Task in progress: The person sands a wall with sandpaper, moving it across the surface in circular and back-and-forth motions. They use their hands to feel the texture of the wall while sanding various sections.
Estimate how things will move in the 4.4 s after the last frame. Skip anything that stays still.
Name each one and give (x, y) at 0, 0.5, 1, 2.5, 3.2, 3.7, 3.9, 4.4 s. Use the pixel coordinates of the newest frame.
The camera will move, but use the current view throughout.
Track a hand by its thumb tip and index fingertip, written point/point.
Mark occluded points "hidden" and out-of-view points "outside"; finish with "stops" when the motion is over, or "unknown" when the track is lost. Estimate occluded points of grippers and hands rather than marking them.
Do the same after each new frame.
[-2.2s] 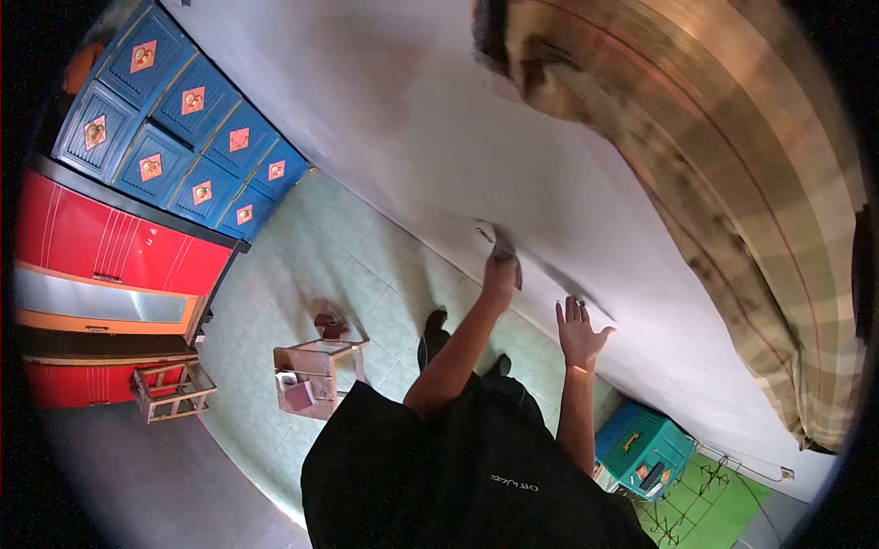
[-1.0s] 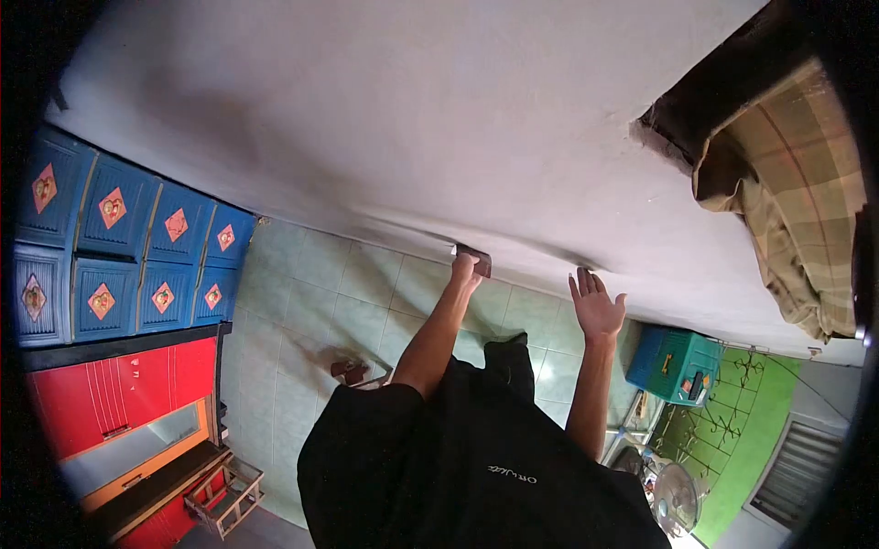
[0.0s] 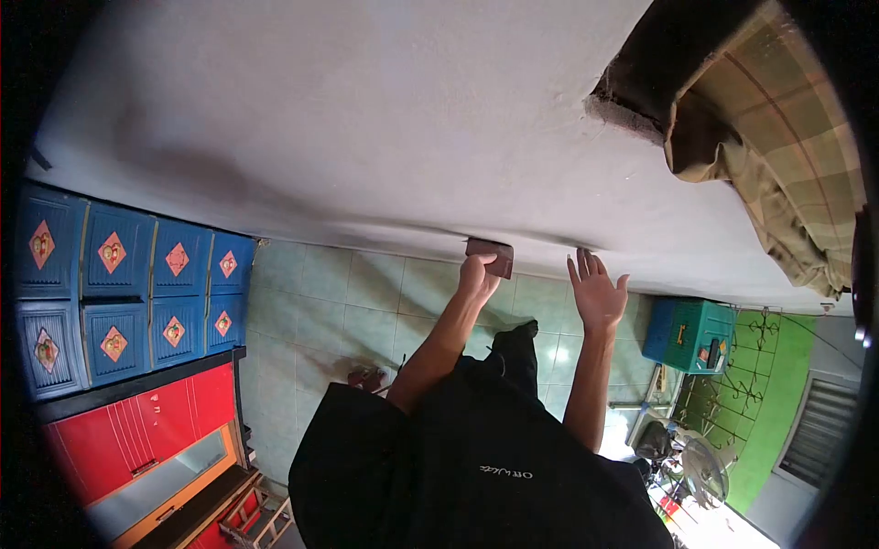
brown sandpaper sheet with white backing: (489, 255) (489, 254) (513, 233) (514, 225) (531, 234) (531, 247) (523, 254) (516, 257)
left hand: (493, 254)/(490, 229) (496, 249)/(492, 228) (528, 233)/(519, 199) (515, 211)/(509, 174) (533, 222)/(527, 188) (537, 238)/(539, 214) (529, 247)/(529, 225) (519, 252)/(521, 229)
right hand: (629, 272)/(592, 248) (629, 269)/(592, 246) (631, 264)/(592, 242) (642, 264)/(601, 243) (643, 265)/(603, 243) (646, 269)/(607, 246) (651, 275)/(612, 251) (670, 279)/(637, 252)

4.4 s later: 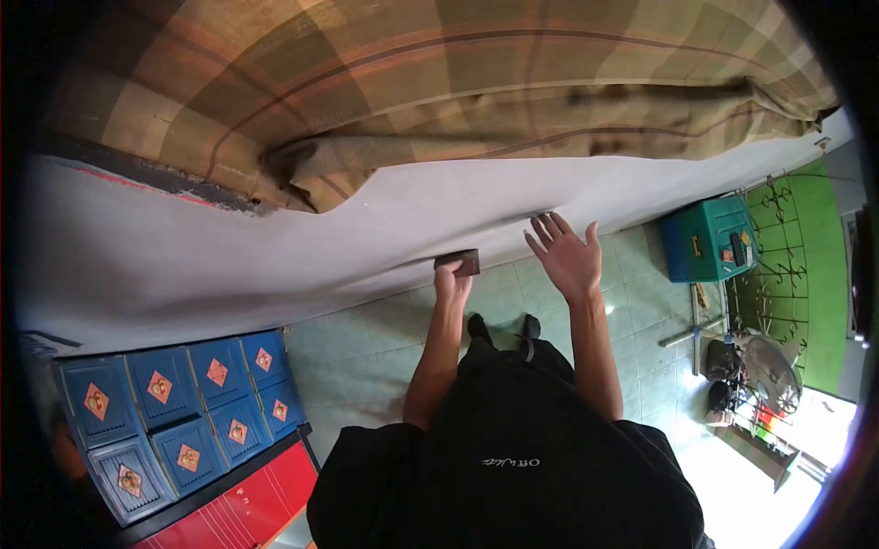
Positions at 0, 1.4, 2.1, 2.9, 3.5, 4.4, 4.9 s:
brown sandpaper sheet with white backing: (459, 262) (479, 253) (484, 249) (491, 252) (503, 248) (504, 246) (492, 253)
left hand: (458, 257)/(453, 235) (479, 250)/(473, 226) (484, 242)/(471, 221) (494, 241)/(480, 225) (520, 245)/(508, 233) (517, 242)/(507, 232) (497, 246)/(482, 230)
right hand: (594, 219)/(548, 209) (624, 218)/(577, 209) (637, 199)/(589, 190) (636, 199)/(587, 189) (637, 193)/(589, 188) stops

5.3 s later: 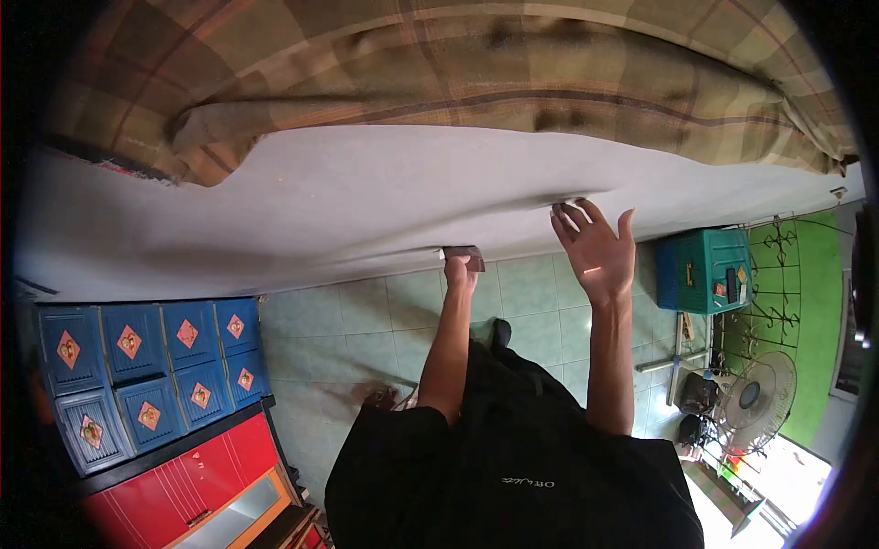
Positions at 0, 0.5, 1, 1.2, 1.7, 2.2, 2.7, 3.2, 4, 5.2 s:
brown sandpaper sheet with white backing: (463, 257) (454, 259) (442, 257) (440, 256) (406, 257) (350, 267) (340, 272) (327, 272) (336, 271) (325, 276)
left hand: (468, 251)/(456, 231) (456, 254)/(446, 234) (446, 251)/(434, 234) (443, 249)/(431, 231) (405, 248)/(392, 231) (348, 259)/(339, 247) (338, 261)/(334, 248) (324, 266)/(319, 252) (335, 265)/(331, 249) (325, 272)/(318, 255)
right hand: (634, 204)/(582, 195) (629, 209)/(579, 195) (628, 212)/(582, 197) (626, 210)/(582, 195) (618, 211)/(575, 196) (492, 230)/(480, 221) (414, 227)/(391, 211) (408, 227)/(406, 207) (404, 229)/(416, 213) unknown

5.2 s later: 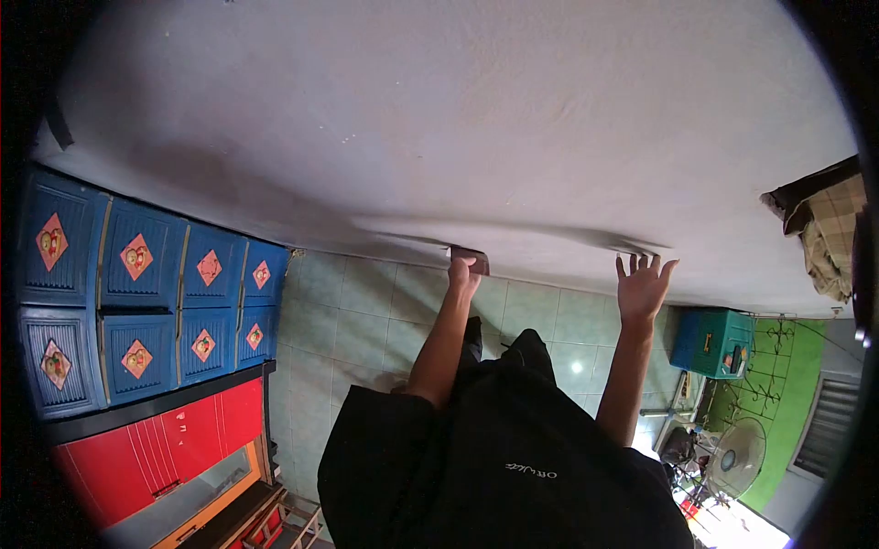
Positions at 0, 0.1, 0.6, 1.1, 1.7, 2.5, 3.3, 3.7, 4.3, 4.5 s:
brown sandpaper sheet with white backing: (470, 259) (462, 259) (468, 261) (474, 264) (457, 261) (458, 260) (440, 252) (475, 248) (502, 251) (507, 249)
left hand: (474, 255)/(468, 234) (465, 252)/(460, 235) (473, 258)/(467, 239) (481, 261)/(474, 248) (464, 256)/(458, 243) (466, 253)/(461, 240) (444, 244)/(436, 227) (481, 241)/(473, 227) (507, 242)/(494, 226) (516, 241)/(503, 227)

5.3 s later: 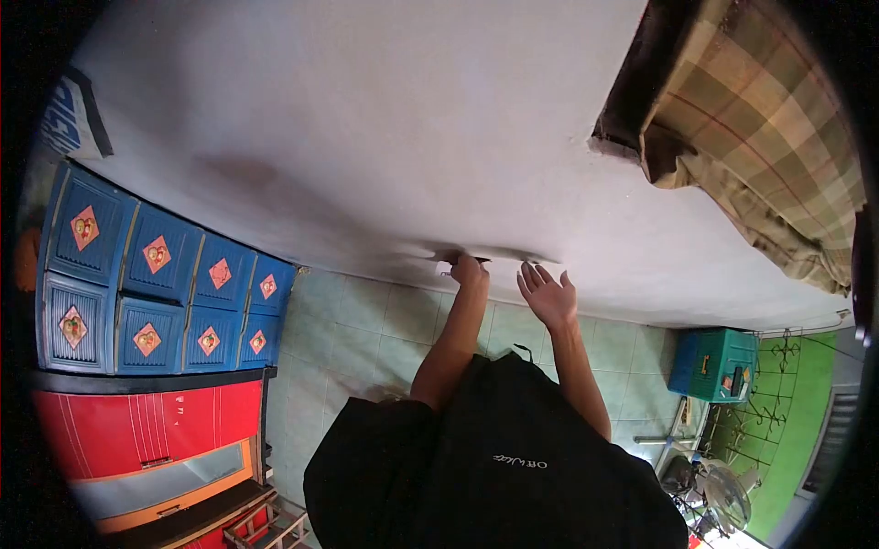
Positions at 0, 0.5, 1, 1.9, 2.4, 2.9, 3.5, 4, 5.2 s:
brown sandpaper sheet with white backing: (466, 261) (456, 262) (448, 259) (378, 246) (383, 229) (389, 249) (433, 259) (387, 231) (400, 242)
left hand: (459, 241)/(453, 240) (455, 240)/(450, 241) (449, 244)/(439, 236) (380, 240)/(378, 227) (372, 224)/(385, 212) (371, 245)/(386, 247) (312, 237)/(322, 228) (262, 205)/(269, 197) (269, 211)/(274, 198)
right hand: (564, 266)/(536, 258) (579, 283)/(550, 272) (587, 275)/(555, 263) (474, 259)/(455, 255) (451, 267)/(438, 261) (399, 254)/(382, 253) (420, 254)/(433, 249) (366, 234)/(381, 221) (395, 247)/(401, 229)

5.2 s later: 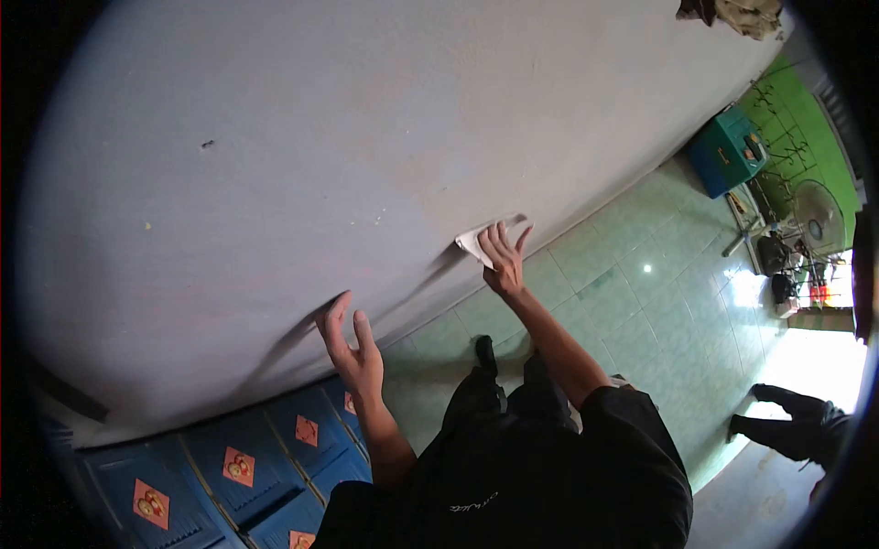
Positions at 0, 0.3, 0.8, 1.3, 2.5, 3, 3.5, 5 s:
brown sandpaper sheet with white backing: (489, 239) (491, 238) (493, 239) (489, 242) (515, 165) (563, 106) (591, 125) (658, 70)
left hand: (358, 311)/(349, 294) (367, 312)/(341, 295) (400, 297)/(330, 302) (400, 296)/(328, 303) (392, 301)/(320, 309) (412, 313)/(398, 292) (419, 285)/(412, 266) (464, 207)/(452, 207)
right hand: (486, 249)/(481, 227) (497, 242)/(485, 225) (506, 246)/(488, 228) (495, 247)/(481, 230) (517, 193)/(512, 153) (548, 141)/(556, 96) (571, 142)/(582, 111) (641, 79)/(653, 55)

